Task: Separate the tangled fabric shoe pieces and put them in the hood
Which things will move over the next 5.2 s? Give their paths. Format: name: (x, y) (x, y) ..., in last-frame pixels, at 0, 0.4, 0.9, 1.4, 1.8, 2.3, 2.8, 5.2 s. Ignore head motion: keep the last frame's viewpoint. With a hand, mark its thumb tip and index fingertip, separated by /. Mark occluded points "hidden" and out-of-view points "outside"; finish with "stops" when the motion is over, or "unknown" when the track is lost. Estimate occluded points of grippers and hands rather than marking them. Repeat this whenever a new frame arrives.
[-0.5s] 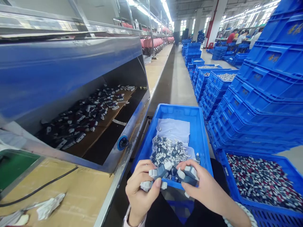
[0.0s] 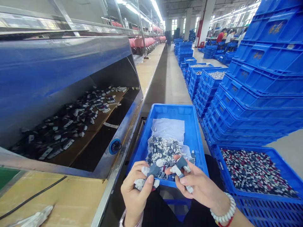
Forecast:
bunch of navy, white and red fabric pieces: (149, 175) (149, 163) (146, 169) (156, 179) (161, 170) (168, 170) (165, 170) hidden
bunch of navy and white fabric pieces: (182, 170) (185, 158) (180, 167) (169, 173) (180, 178) (182, 179) (188, 189) hidden
left hand: (150, 174)/(148, 185) (151, 163)/(149, 172) (148, 167)/(146, 174) (167, 177)/(159, 184) (162, 159)/(164, 167) (167, 168)/(170, 166) (166, 163)/(159, 155) (139, 82)/(139, 83)
right hand: (181, 182)/(175, 159) (184, 162)/(184, 155) (180, 159)/(175, 157) (172, 165)/(167, 161) (173, 172)/(171, 168) (175, 176)/(174, 169) (187, 189)/(183, 180) unknown

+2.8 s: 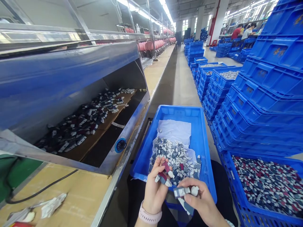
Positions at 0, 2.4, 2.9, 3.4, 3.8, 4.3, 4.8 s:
bunch of navy, white and red fabric pieces: (164, 173) hidden (162, 119) hidden hidden hidden hidden
left hand: (165, 167)/(159, 157) (144, 84)/(144, 86) (156, 113)/(162, 115) (125, 98)/(125, 99) (161, 166)/(159, 163) (158, 163)/(155, 163) (177, 169)/(175, 165)

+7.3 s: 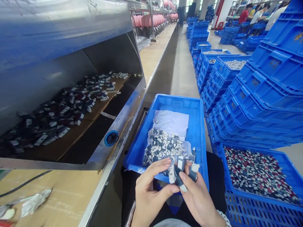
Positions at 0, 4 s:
left hand: (177, 189)/(169, 168) (156, 165)/(154, 164)
right hand: (180, 172)/(181, 171) (153, 109)/(154, 99)

